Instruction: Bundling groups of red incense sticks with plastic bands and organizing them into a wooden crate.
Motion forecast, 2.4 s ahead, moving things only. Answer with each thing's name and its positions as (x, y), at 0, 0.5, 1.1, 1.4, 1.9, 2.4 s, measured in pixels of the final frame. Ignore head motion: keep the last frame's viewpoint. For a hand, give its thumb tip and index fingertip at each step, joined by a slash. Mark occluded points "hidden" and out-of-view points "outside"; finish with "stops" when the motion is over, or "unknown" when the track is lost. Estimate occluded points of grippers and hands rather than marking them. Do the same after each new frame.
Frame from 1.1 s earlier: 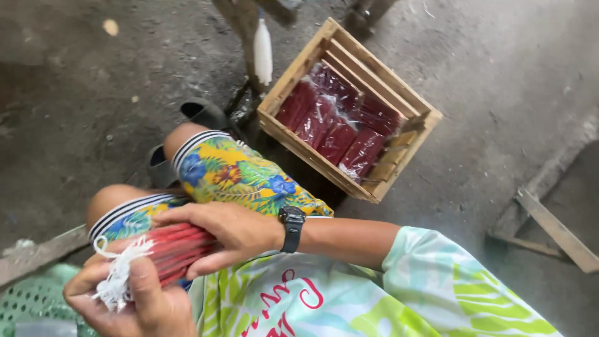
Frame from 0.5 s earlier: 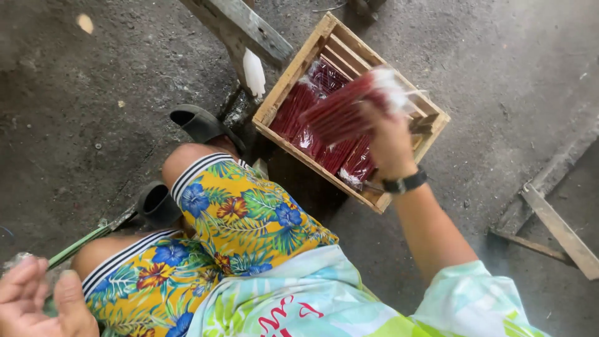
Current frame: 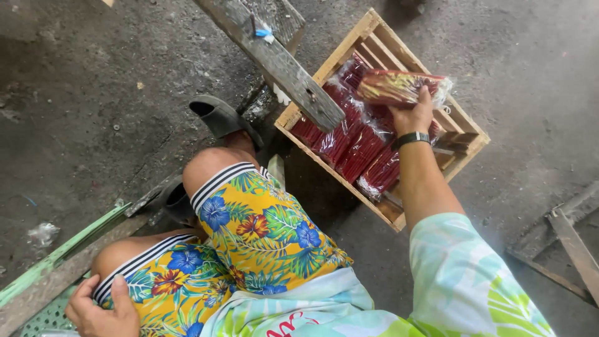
plastic-wrapped bundle of red sticks: (402, 89) (369, 84) (369, 84) (369, 84) (369, 84) hidden
bunch of red sticks with white strings: hidden hidden outside outside outside (105, 276)
left hand: (113, 275)/(94, 282) (108, 279)/(86, 282) outside outside outside outside
right hand: (424, 86)/(416, 86) (367, 141)/(361, 141) (217, 259)/(203, 246) (174, 271)/(176, 268) (178, 283)/(174, 280) (56, 328)/outside

